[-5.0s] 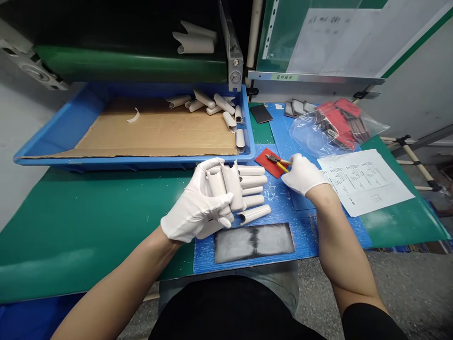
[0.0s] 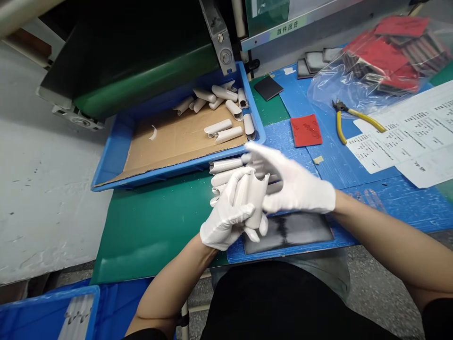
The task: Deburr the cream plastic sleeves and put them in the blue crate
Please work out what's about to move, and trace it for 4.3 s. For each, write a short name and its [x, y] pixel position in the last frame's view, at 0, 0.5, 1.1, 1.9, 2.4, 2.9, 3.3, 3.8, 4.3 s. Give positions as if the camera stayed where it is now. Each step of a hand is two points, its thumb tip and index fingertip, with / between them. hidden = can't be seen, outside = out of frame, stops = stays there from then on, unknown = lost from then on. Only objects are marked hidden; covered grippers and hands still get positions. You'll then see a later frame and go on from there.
red sanding pad: [306, 130] [306, 130] [306, 130] [304, 132] [303, 131] [310, 123] [272, 177] [273, 185] [276, 191]
bunch of cream plastic sleeves: [250, 197] [251, 200] [255, 202] [252, 197] [251, 197] [248, 195] [243, 185] [247, 190] [249, 191]
left hand: [261, 205]/[255, 170] [257, 203]/[258, 177] [261, 208]/[260, 179] [260, 204]/[253, 168] [260, 204]/[255, 169] [253, 196]/[246, 165] [253, 188]/[242, 163] [260, 195]/[249, 167] [266, 200]/[254, 170]
right hand: [255, 202]/[246, 141] [263, 161]/[233, 170] [258, 164]/[223, 167] [301, 155]/[305, 113] [293, 148]/[302, 118] [302, 135]/[305, 133] [267, 181]/[262, 180] [264, 180]/[264, 184] [272, 189]/[269, 195]

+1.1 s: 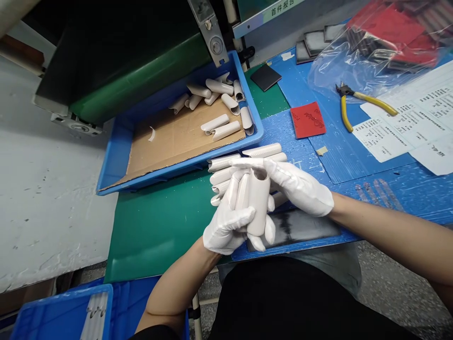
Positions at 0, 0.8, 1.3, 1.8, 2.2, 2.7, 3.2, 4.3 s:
red sanding pad: [308, 120] [306, 122] [304, 120] [311, 111] [271, 172] [273, 181] [276, 187] [276, 189]
bunch of cream plastic sleeves: [253, 200] [249, 194] [249, 195] [247, 192] [241, 183] [245, 187] [247, 189] [250, 188]
left hand: [258, 206]/[258, 175] [257, 202]/[250, 164] [257, 203]/[253, 165] [250, 194]/[245, 161] [250, 185]/[239, 160] [258, 192]/[247, 163] [264, 197]/[252, 165] [266, 196]/[253, 164]
right hand: [252, 160]/[217, 165] [303, 147]/[305, 101] [294, 139]/[303, 106] [302, 125]/[305, 122] [265, 177]/[260, 176] [262, 176]/[262, 181] [272, 185]/[268, 192] [271, 184]/[271, 189]

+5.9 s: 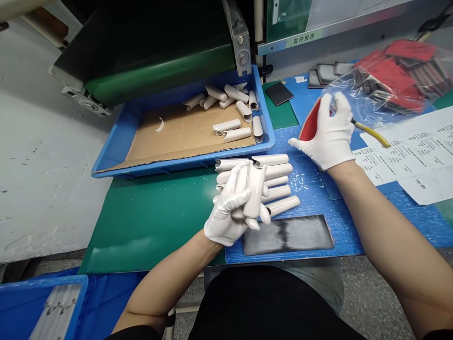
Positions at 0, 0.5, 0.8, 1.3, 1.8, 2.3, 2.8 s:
red sanding pad: [310, 123] [308, 132] stops
bunch of cream plastic sleeves: [249, 190] [246, 188] [248, 189] [259, 185] stops
left hand: [253, 188]/[248, 163] [249, 188]/[252, 167] [245, 190]/[255, 168] [267, 190]/[240, 156] [261, 181]/[253, 167] [253, 194]/[252, 157] [256, 198]/[257, 162]
right hand: [288, 135]/[312, 108] [325, 115]/[317, 111] [280, 157]/[275, 162] [263, 178]/[258, 176] [264, 178]/[271, 178] [266, 167]/[278, 189] [266, 177]/[262, 175]

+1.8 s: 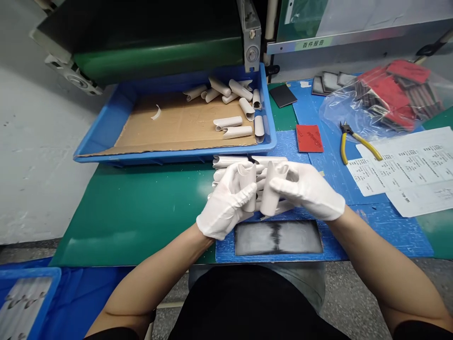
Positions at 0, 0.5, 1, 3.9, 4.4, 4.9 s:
left hand: [262, 182]/[253, 167] [252, 195]/[253, 157] [256, 200]/[258, 162] [173, 227]/[180, 216] [180, 229]/[185, 233] [184, 230]/[184, 243]
right hand: [266, 180]/[271, 180] [268, 168]/[277, 191] [268, 178]/[262, 176] unknown

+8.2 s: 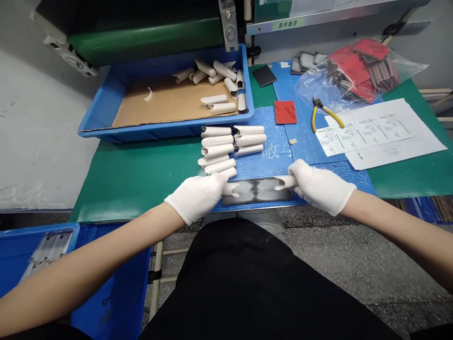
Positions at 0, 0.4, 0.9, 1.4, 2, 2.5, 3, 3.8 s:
cream plastic sleeve: [230, 189] [232, 191] [234, 192] [248, 187] [230, 193] [244, 194] [242, 191] hidden
cream plastic sleeve: [285, 182] [282, 189] [275, 188] [262, 185] [282, 190] [268, 192] [265, 190] [282, 195]
left hand: [226, 189]/[221, 180] [228, 196]/[218, 192] [241, 194]/[236, 188] [244, 196]/[240, 186] [231, 199]/[216, 195] [241, 202]/[237, 189] [244, 200]/[237, 187] unknown
right hand: [293, 185]/[292, 178] [282, 192]/[288, 192] [269, 192]/[269, 184] [267, 192]/[267, 185] [280, 196]/[291, 188] [272, 201]/[273, 183] [265, 198]/[267, 182] [279, 199]/[275, 189]

